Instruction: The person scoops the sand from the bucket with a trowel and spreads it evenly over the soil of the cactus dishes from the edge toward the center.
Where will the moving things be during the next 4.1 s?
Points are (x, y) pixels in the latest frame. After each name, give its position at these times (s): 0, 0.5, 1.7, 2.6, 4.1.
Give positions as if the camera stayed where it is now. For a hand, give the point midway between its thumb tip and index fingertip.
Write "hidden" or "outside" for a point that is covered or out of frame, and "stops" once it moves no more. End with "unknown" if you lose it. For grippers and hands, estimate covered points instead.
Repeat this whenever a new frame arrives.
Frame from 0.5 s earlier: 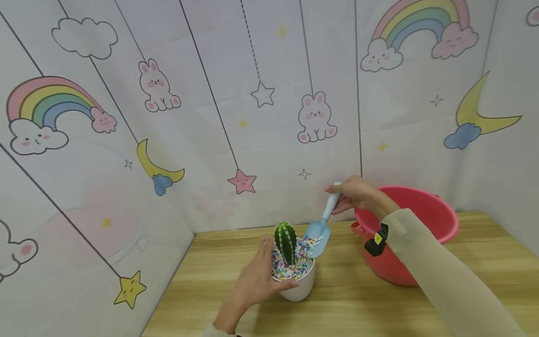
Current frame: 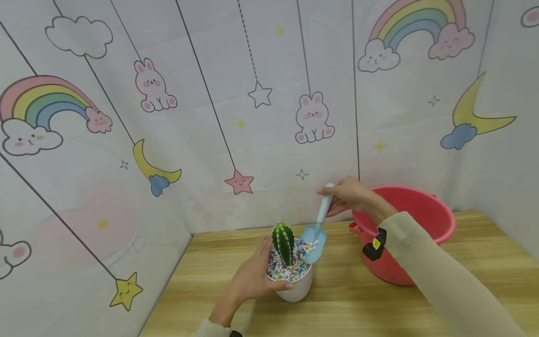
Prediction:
light blue plastic trowel: (318, 227) (316, 229) (346, 200) (393, 190) (385, 218)
right hand: (315, 197) (311, 198) (345, 169) (392, 159) (374, 191)

